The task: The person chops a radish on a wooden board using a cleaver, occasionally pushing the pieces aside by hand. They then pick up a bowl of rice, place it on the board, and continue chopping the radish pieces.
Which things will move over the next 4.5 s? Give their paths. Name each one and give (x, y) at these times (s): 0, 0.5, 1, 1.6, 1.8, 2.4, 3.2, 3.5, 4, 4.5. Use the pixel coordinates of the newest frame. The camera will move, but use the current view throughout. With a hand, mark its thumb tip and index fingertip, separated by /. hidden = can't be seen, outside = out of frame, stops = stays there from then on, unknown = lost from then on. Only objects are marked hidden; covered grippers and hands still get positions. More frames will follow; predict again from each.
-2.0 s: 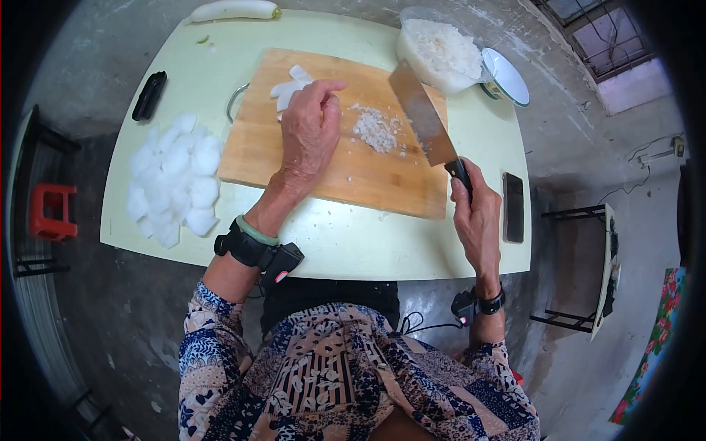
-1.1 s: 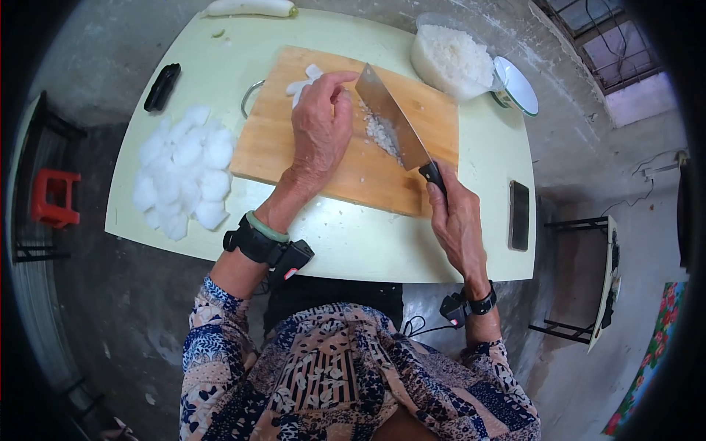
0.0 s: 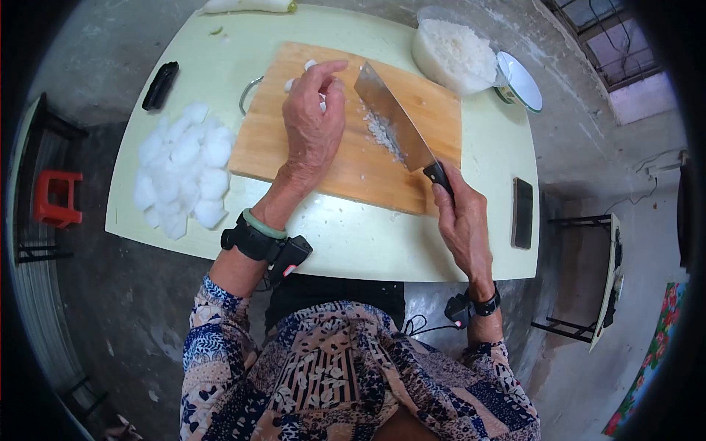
steel cleaver with black handle: (399, 127) (427, 109) (413, 121) (404, 106) (402, 112) (392, 122) (432, 105) (387, 97) (423, 131) (458, 141)
left hand: (332, 83)/(340, 63) (335, 87)/(344, 70) (337, 86)/(345, 70) (337, 85)/(344, 68) (335, 85)/(343, 69) (327, 80)/(332, 61) (368, 125)/(383, 111) (327, 91)/(335, 68) (347, 99)/(352, 80) (350, 101)/(357, 88)
right hand: (441, 191)/(438, 163) (458, 182)/(460, 156) (448, 180)/(449, 157) (446, 173)/(447, 146) (441, 177)/(440, 152) (433, 184)/(433, 156) (455, 155)/(461, 129) (432, 143)/(428, 114) (445, 195)/(445, 183) (478, 207)/(466, 201)

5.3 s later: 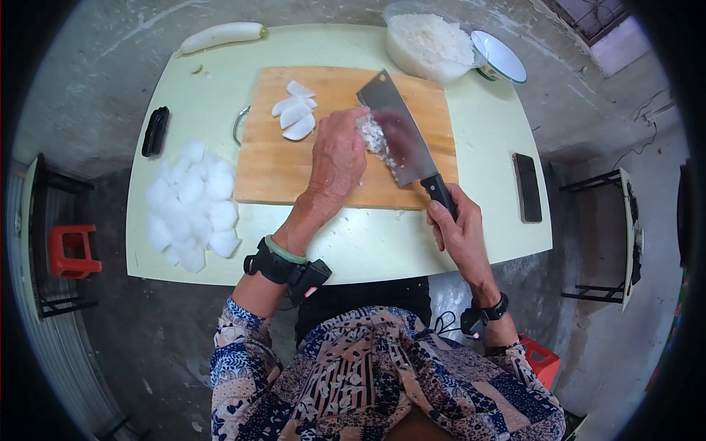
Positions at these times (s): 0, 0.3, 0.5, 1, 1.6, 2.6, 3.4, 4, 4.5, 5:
steel cleaver with black handle: (403, 137) (385, 131) (386, 122) (372, 142) (394, 116) (395, 111) (380, 133) (384, 133) (385, 135) (392, 112)
left hand: (354, 132)/(365, 112) (319, 108)/(317, 88) (317, 108)/(315, 85) (295, 103)/(292, 79) (308, 106)/(309, 86) stops
right hand: (431, 203)/(429, 199) (431, 187)/(432, 172) (431, 189)/(433, 178) (424, 202)/(423, 182) (437, 189)/(435, 166) (437, 180)/(435, 157) (431, 195)/(427, 168) (433, 204)/(429, 174) (435, 196)/(432, 168) (438, 185)/(435, 154)

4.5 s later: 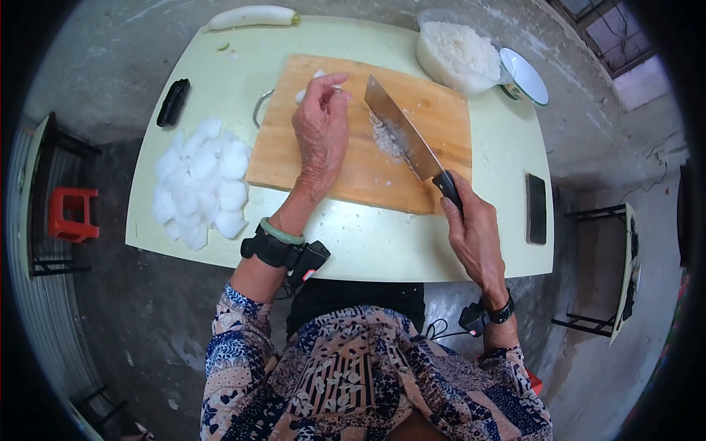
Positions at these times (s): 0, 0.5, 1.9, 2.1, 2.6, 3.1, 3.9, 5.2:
steel cleaver with black handle: (408, 137) (418, 115) (414, 128) (418, 115) (410, 127) (410, 119) (399, 136) (417, 129)
right hand: (450, 203)/(450, 175) (454, 193)/(455, 162) (455, 189)/(456, 159) (455, 190)/(457, 156) (450, 189)/(449, 159) (449, 195)/(451, 161) (443, 203)/(443, 169) (459, 199)/(462, 166)

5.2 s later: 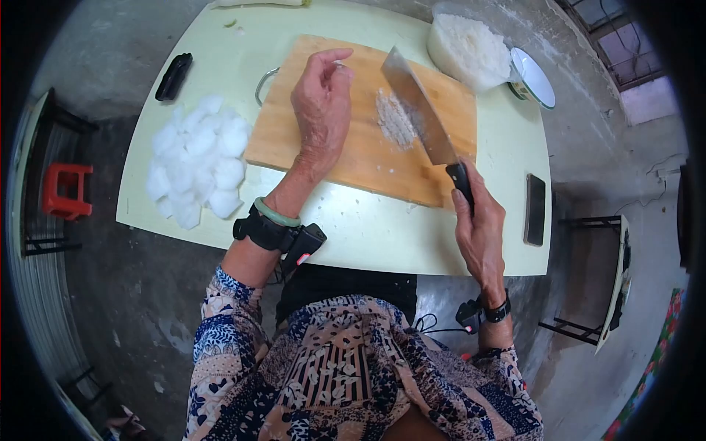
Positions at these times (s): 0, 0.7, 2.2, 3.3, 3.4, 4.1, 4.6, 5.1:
steel cleaver with black handle: (425, 118) (422, 122) (425, 112) (416, 115) (428, 102) (442, 103) (425, 118) (424, 102)
left hand: (338, 73)/(345, 55) (325, 64)/(326, 45) (335, 71)/(342, 55) (337, 71)/(343, 54) (337, 71)/(343, 54) (336, 73)/(346, 58) (339, 74)/(349, 59) (342, 75)/(352, 60)
right hand: (462, 192)/(468, 159) (460, 191)/(457, 168) (461, 176)/(461, 148) (453, 184)/(455, 152) (457, 181)/(461, 149) (467, 178)/(474, 148) (460, 190)/(465, 156) (460, 175)/(464, 143)

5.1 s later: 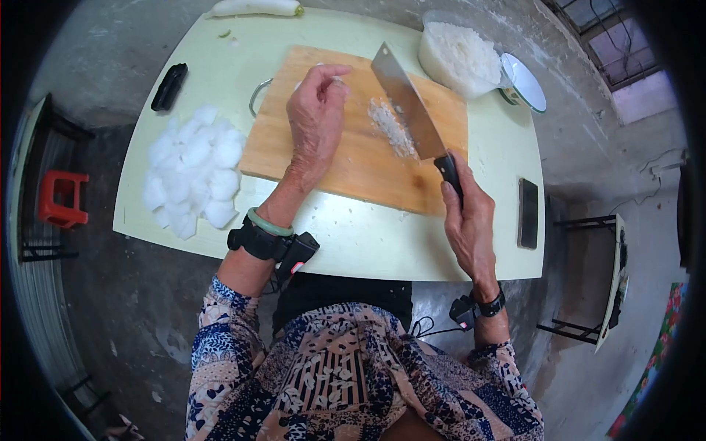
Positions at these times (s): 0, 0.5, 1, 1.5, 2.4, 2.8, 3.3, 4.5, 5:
steel cleaver with black handle: (414, 111) (407, 122) (440, 127) (471, 174) (407, 127) (405, 119) (392, 144) (405, 128) (400, 140)
left hand: (334, 85)/(343, 71) (332, 84)/(342, 68) (337, 86)/(346, 72) (376, 117)/(380, 97) (357, 108)/(366, 77) (325, 85)/(324, 53) (308, 70)/(306, 49) (323, 81)/(330, 62) (327, 81)/(336, 64)
right hand: (450, 182)/(453, 151) (445, 185)/(446, 153) (464, 197)/(466, 174) (481, 229)/(478, 215) (440, 195)/(443, 166) (438, 192)/(440, 159) (431, 215)/(429, 189) (439, 207)/(442, 174) (438, 209)/(441, 177)

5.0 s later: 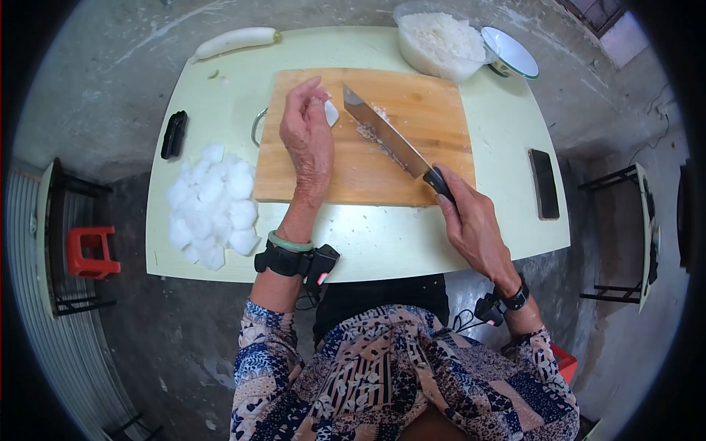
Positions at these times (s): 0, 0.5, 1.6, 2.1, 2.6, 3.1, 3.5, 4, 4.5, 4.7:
steel cleaver with black handle: (394, 140) (408, 128) (426, 148) (396, 143) (404, 153) (488, 46) (501, 35) (528, 58) (503, 38) (510, 42)
small pile of minced radish: (376, 132) (376, 132) (395, 139) (428, 100) (465, 58) (500, 19) (510, 13) hidden hidden hidden
left hand: (313, 100)/(317, 82) (324, 104)/(328, 87) (396, 129)/(380, 98) (397, 127)/(377, 98) (405, 128)/(389, 103) (520, 54)/(514, 35) (514, 56)/(510, 42) outside (539, 67)/(531, 59) (530, 59)/(520, 47)
right hand: (445, 198)/(441, 166) (451, 178)/(447, 145) (447, 206)/(441, 188) (411, 201)/(408, 182) (422, 205)/(413, 196) (505, 95)/(494, 90) (522, 75)/(516, 73) (548, 115)/(553, 88) (542, 99)/(535, 64) (549, 102)/(542, 67)

